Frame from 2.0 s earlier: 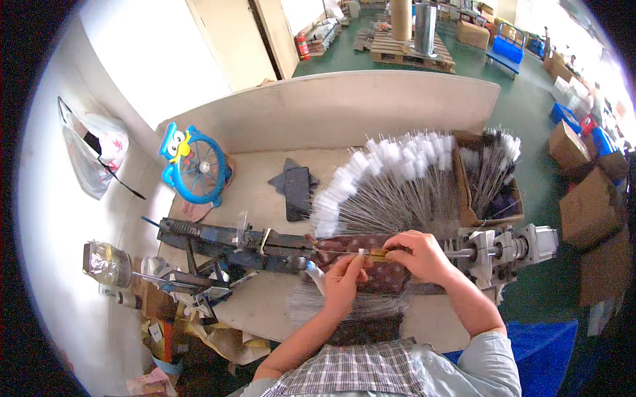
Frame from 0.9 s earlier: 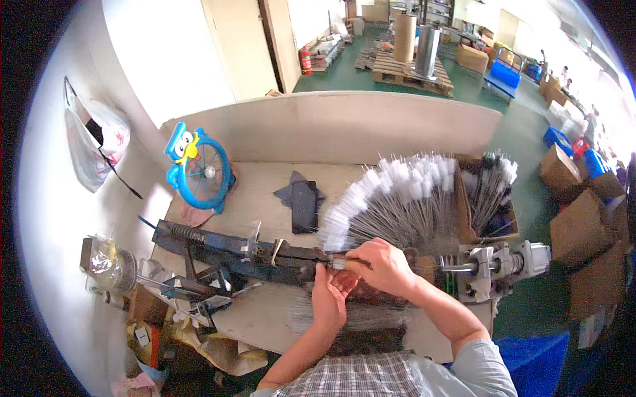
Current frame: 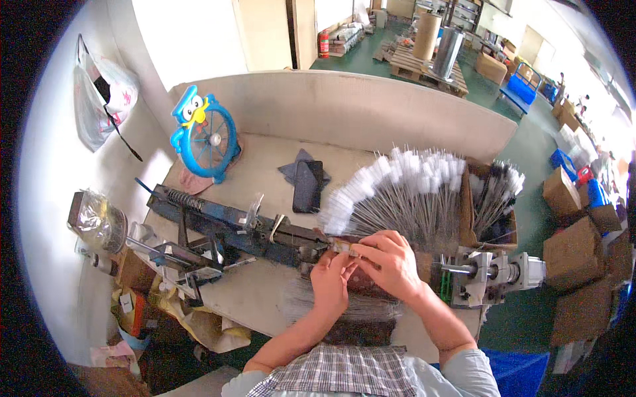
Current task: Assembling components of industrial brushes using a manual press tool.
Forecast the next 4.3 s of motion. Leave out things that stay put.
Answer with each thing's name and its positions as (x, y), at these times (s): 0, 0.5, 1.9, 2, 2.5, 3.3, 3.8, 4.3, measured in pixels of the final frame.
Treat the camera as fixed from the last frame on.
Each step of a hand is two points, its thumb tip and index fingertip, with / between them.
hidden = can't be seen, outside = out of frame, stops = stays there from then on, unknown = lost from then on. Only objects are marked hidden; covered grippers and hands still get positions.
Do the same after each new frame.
white bristle tuft: (341, 247) (338, 249) (342, 248) (343, 249) (345, 249) (360, 251) stops
left hand: (342, 255)/(344, 252) (337, 255)/(339, 251) (341, 254)/(339, 253) (340, 255)/(339, 252) (317, 251)/(334, 247) (210, 283)/(219, 283) (198, 292)/(204, 290) (346, 269)/(346, 276)
right hand: (361, 264)/(357, 249) (349, 262)/(346, 248) (354, 263)/(352, 249) (354, 263)/(353, 250) (371, 264)/(372, 251) (395, 302)/(390, 293) (408, 305)/(401, 297) (414, 309)/(410, 299)

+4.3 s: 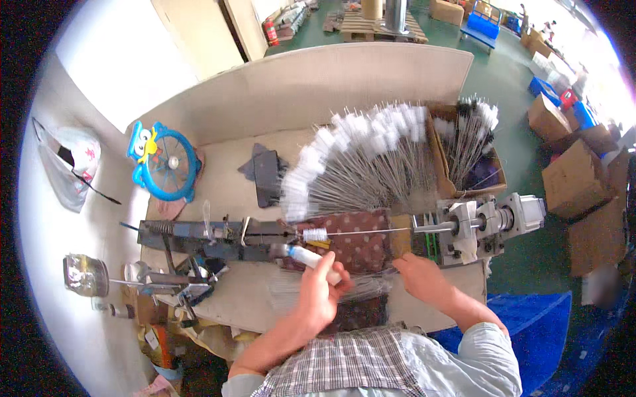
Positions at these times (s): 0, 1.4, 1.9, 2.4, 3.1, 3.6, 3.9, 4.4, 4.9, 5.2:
white lever handle: (313, 261) (253, 266) (264, 267) (299, 263) (287, 263) (287, 263) (287, 263) (287, 263) hidden hidden
small yellow comb tool: (318, 244) (318, 244) (318, 244) (318, 244) (321, 259) (320, 260) (333, 232) (342, 242) (312, 232) (310, 233)
thin metal wire stem: hidden (313, 249) (373, 233) (349, 232) (349, 232) (349, 232) (349, 232) (349, 232) hidden hidden
left hand: (312, 254)/(316, 261) (320, 274)/(318, 262) (253, 256)/(275, 259) (307, 259)/(308, 257) (229, 275)/(236, 276) (221, 278)/(225, 280) (297, 268)/(303, 271) (314, 239)/(319, 236) (300, 241)/(309, 246) (283, 238)/(306, 233)
right hand: (405, 277)/(399, 267) (353, 246)/(350, 241) (298, 240)/(298, 237) (318, 241)/(313, 235) (332, 261)/(324, 255) (339, 264)/(325, 252) (348, 236)/(345, 225) (357, 243)/(354, 233) (314, 235)/(316, 227) (308, 239)/(312, 226)

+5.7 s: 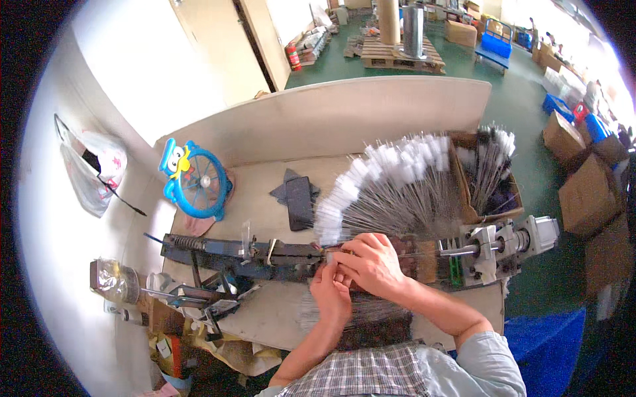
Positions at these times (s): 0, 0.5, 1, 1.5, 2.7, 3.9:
white bristle tuft: (331, 257) (330, 257) (335, 258) (333, 257) (340, 257) (349, 256)
left hand: (331, 263)/(333, 264) (331, 264)/(331, 264) (333, 263)/(335, 264) (337, 260)/(336, 260) (307, 267)/(334, 258) (268, 309)/(276, 307)
right hand: (344, 268)/(339, 256) (346, 270)/(340, 257) (346, 264)/(344, 248) (350, 266)/(347, 254) (371, 266)/(370, 260) (403, 297)/(404, 291)

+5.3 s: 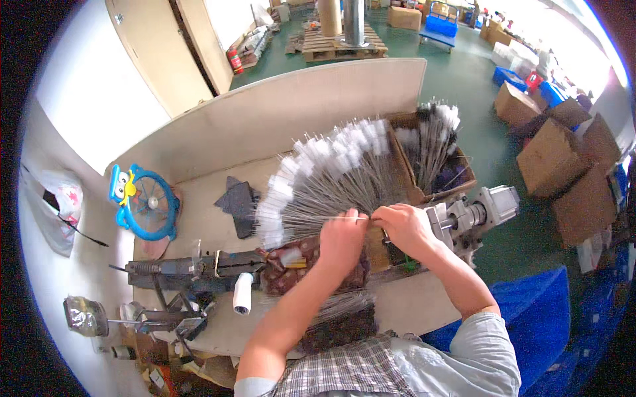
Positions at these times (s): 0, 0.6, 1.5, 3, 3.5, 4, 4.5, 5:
white lever handle: (242, 293) (247, 291) (279, 282) (271, 285) stops
small yellow comb tool: (296, 265) (296, 264) (296, 262) (320, 251) (327, 261) (298, 254) hidden hidden
white bristle tuft: hidden hidden hidden (308, 254) (299, 255) (288, 257) (280, 260) (283, 258)
thin metal wire stem: (343, 218) (348, 248) (331, 250) stops
left hand: (363, 228)/(359, 225) (265, 299)/(267, 297) (293, 281)/(290, 278) (304, 260)/(312, 261) (298, 261)/(305, 260) (281, 264)/(294, 266) (263, 269)/(279, 260) (282, 262)/(283, 260)
right hand: (377, 223)/(375, 214) (276, 267)/(279, 263) (316, 280)/(312, 277) (327, 254)/(327, 245) (338, 260)/(334, 249) (291, 256)/(291, 250) (283, 270)/(280, 252) (302, 266)/(294, 257)

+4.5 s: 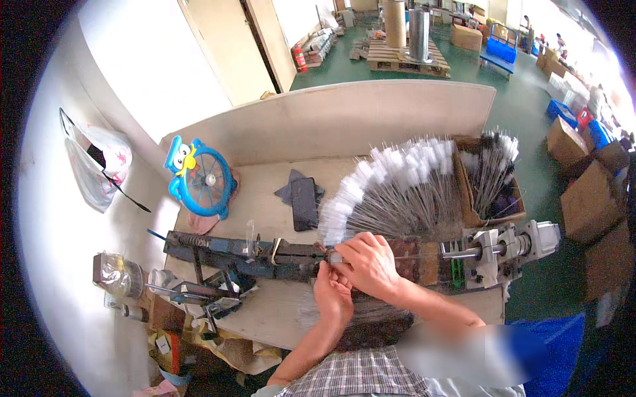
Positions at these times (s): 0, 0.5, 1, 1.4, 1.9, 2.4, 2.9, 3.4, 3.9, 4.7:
white bristle tuft: (335, 258) (339, 257) (340, 257) (341, 257) (341, 258) (341, 256) (344, 256) (344, 254) (349, 258) (349, 258)
left hand: (319, 263)/(336, 258) (339, 260)/(340, 258) (339, 263)/(340, 263) (341, 263)/(341, 261) (333, 266)/(337, 265) (338, 261)/(339, 264) (334, 261)/(340, 258) (326, 267)/(341, 258) (204, 322)/(213, 322) (348, 288)/(347, 281)
right hand: (340, 268)/(342, 250) (359, 268)/(355, 257) (353, 269)/(349, 256) (359, 268)/(356, 256) (348, 268)/(346, 252) (354, 265)/(352, 253) (362, 265)/(362, 252) (378, 271)/(375, 261) (400, 305)/(398, 299) (420, 300)/(416, 294)

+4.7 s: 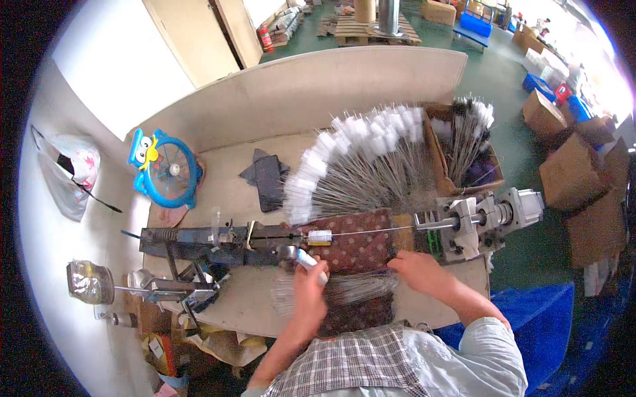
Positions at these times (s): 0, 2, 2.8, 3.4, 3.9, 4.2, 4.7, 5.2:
white lever handle: (312, 267) (292, 263) (309, 262) (299, 261) stops
small yellow comb tool: (319, 243) hidden hidden (321, 242) (330, 255) (333, 257) (342, 230) (358, 244)
white bristle tuft: hidden hidden hidden hidden hidden hidden (320, 250) (345, 230)
thin metal wire stem: hidden (376, 232) (380, 228) (354, 232) stops
left hand: (321, 267)/(320, 261) (293, 267)/(307, 273) (310, 254)/(322, 265) (326, 267)/(314, 262) (230, 281)/(239, 283) (222, 284)/(229, 285) (317, 257)/(322, 258) (343, 235)/(349, 236)
right hand: (399, 275)/(394, 269) (302, 238)/(306, 237) (306, 237)/(311, 234) (339, 264)/(326, 256) (336, 258)/(333, 251) (338, 260)/(333, 253) (352, 235)/(351, 223) (372, 243)/(369, 233)

